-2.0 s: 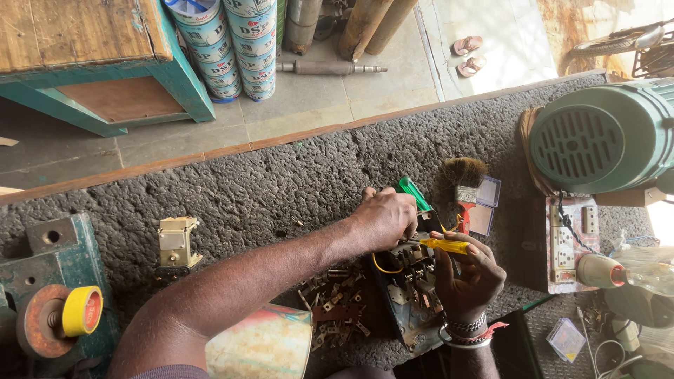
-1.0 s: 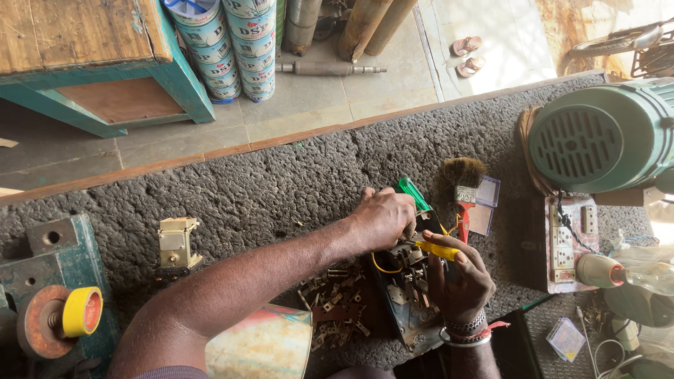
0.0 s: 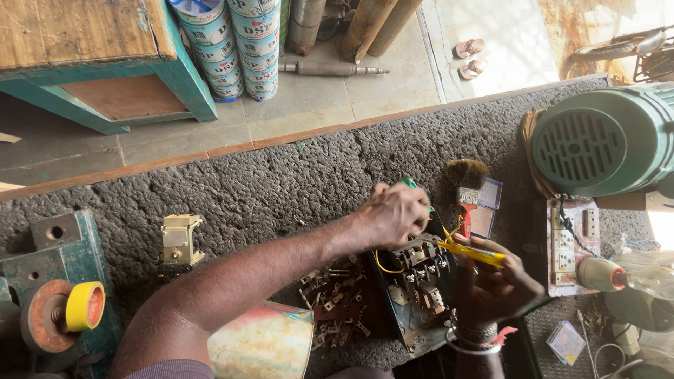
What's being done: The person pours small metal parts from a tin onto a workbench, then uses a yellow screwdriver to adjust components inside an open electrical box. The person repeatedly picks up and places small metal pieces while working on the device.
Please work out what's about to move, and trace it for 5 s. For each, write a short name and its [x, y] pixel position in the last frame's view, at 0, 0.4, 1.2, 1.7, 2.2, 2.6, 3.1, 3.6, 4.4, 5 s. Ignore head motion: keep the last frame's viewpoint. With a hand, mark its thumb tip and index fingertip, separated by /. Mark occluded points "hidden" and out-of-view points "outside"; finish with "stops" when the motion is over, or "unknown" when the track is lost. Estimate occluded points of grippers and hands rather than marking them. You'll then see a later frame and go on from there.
yellow screwdriver: [465, 252] [498, 260] [489, 271] [483, 271] [485, 272] [481, 274] [480, 273] [481, 275] [475, 265] [466, 258]
left hand: [421, 232]/[415, 229] [424, 228]/[434, 233] [404, 242]/[406, 233] [400, 246]/[407, 235] [398, 246]/[405, 236] [399, 248]/[403, 238] [409, 225]/[404, 229] [420, 235]/[407, 238] [398, 242]/[405, 241] [396, 242]/[406, 241]
right hand: [469, 255]/[508, 262] [503, 257]/[543, 266] [495, 270]/[533, 276] [488, 270]/[525, 273] [489, 271]/[528, 273] [485, 272]/[525, 273] [485, 271]/[522, 275] [485, 274]/[524, 275] [474, 268]/[517, 277] [468, 259]/[510, 265]

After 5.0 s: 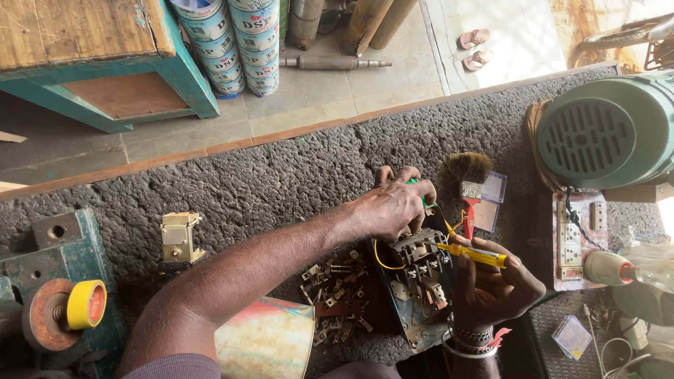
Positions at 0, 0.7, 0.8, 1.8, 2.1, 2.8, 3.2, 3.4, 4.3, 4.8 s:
yellow screwdriver: [469, 253] [447, 246] [446, 245] [444, 244] [440, 244] stops
right hand: [470, 253]/[513, 259] [447, 251]/[479, 249] [445, 250]/[477, 248] [444, 250]/[474, 246] [442, 252]/[469, 249] [442, 251]/[473, 250] [441, 250]/[472, 247] [440, 249]/[473, 247] [433, 251]/[464, 248] [433, 249]/[465, 247]

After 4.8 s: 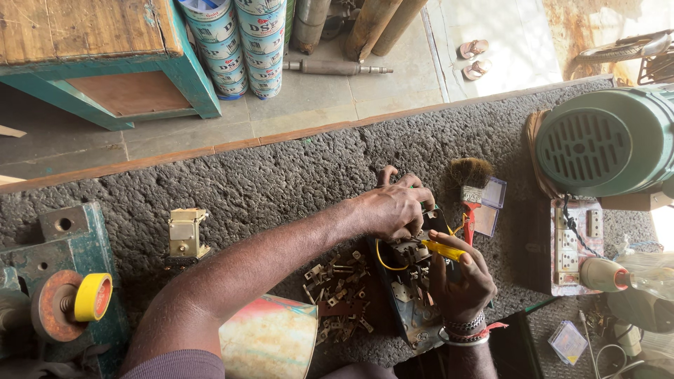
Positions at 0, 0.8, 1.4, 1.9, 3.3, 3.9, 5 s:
yellow screwdriver: [438, 248] [441, 245] [444, 242] [441, 247] [435, 246] [439, 244] [498, 297]
left hand: [406, 246]/[409, 240] [403, 241]/[410, 240] [399, 234]/[407, 240] [400, 237]/[410, 242] [401, 233]/[410, 240] [401, 234]/[408, 240] [405, 229]/[400, 226]
right hand: [434, 252]/[466, 249] [438, 246]/[470, 246] [439, 244]/[473, 242] [433, 247]/[471, 248] [428, 251]/[460, 248] [427, 242]/[467, 240] [516, 291]/[542, 296]

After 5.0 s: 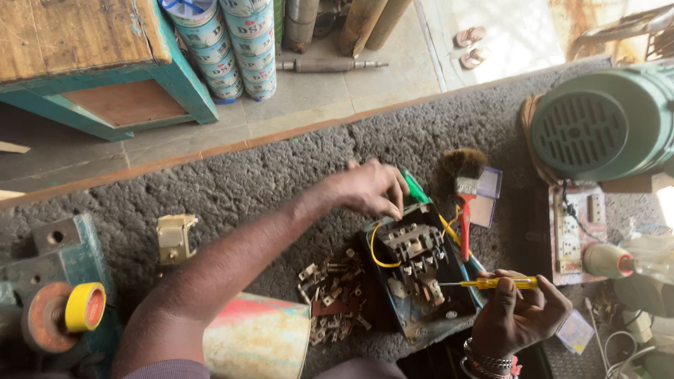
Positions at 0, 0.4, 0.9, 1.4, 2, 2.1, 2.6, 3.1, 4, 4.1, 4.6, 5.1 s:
yellow screwdriver: [493, 283] [490, 305] [458, 263] [478, 270] [483, 275] stops
worn cream and red tin: [255, 334] [255, 334] [254, 317] [240, 307] [242, 306] [241, 307] [242, 304] stops
pile of small metal parts: [334, 296] [334, 296] [334, 296] [334, 296] [334, 296] [334, 296] [330, 295] [335, 280] [326, 296] [325, 295] [332, 313] [332, 313]
left hand: [398, 220]/[393, 217] [356, 253]/[358, 239] [301, 353]/[297, 306] outside/[284, 300] outside/[287, 301] outside/[286, 302] outside/[289, 295] outside/[291, 295] outside/[289, 299] outside/[289, 300] [274, 375]/[288, 299] [276, 373]/[288, 300]
right hand: [512, 277]/[538, 281] [511, 301]/[534, 298] [455, 266]/[468, 241] [472, 263]/[483, 253] [269, 336]/[248, 317] [274, 326]/[253, 308] [339, 308]/[327, 304] [325, 321]/[309, 302] [344, 295]/[333, 287] [334, 296]/[328, 297] [347, 307]/[348, 301] [351, 312]/[350, 307]

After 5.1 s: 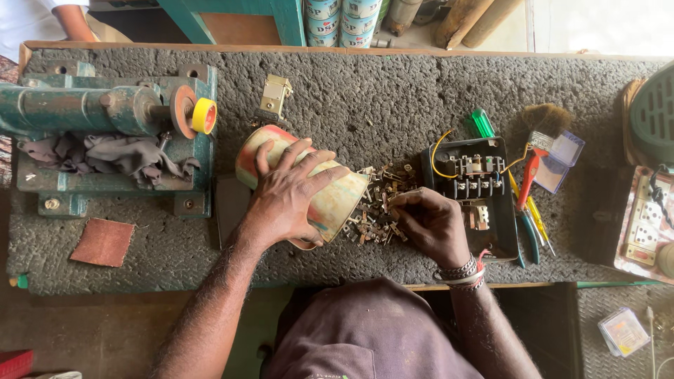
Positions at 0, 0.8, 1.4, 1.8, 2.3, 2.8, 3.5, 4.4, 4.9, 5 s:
pile of small metal parts: [377, 205] [377, 205] [375, 207] [380, 195] [390, 198] [375, 210] [384, 199] [383, 208] [375, 208] [375, 205]
right hand: [395, 213]/[395, 205] [403, 209]/[405, 200] [388, 220]/[378, 210] [358, 227]/[344, 212] [323, 174]/[292, 158] [369, 215]/[349, 218] [354, 224]/[343, 216] [405, 210]/[391, 195] [384, 201]/[368, 197] [387, 189]/[372, 186]

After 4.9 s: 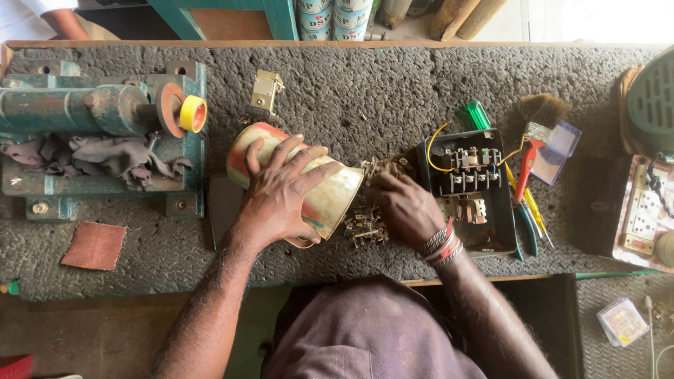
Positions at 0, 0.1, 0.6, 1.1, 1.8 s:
pile of small metal parts: [371, 203] [371, 200] [375, 188] [371, 187] [371, 179]
left hand: [311, 244]/[338, 168] [311, 244]/[338, 169] [313, 249]/[330, 182] stops
right hand: [380, 196]/[364, 192] [382, 184]/[367, 181] [399, 154]/[380, 142] [375, 167]/[366, 162] [374, 225]/[355, 223]

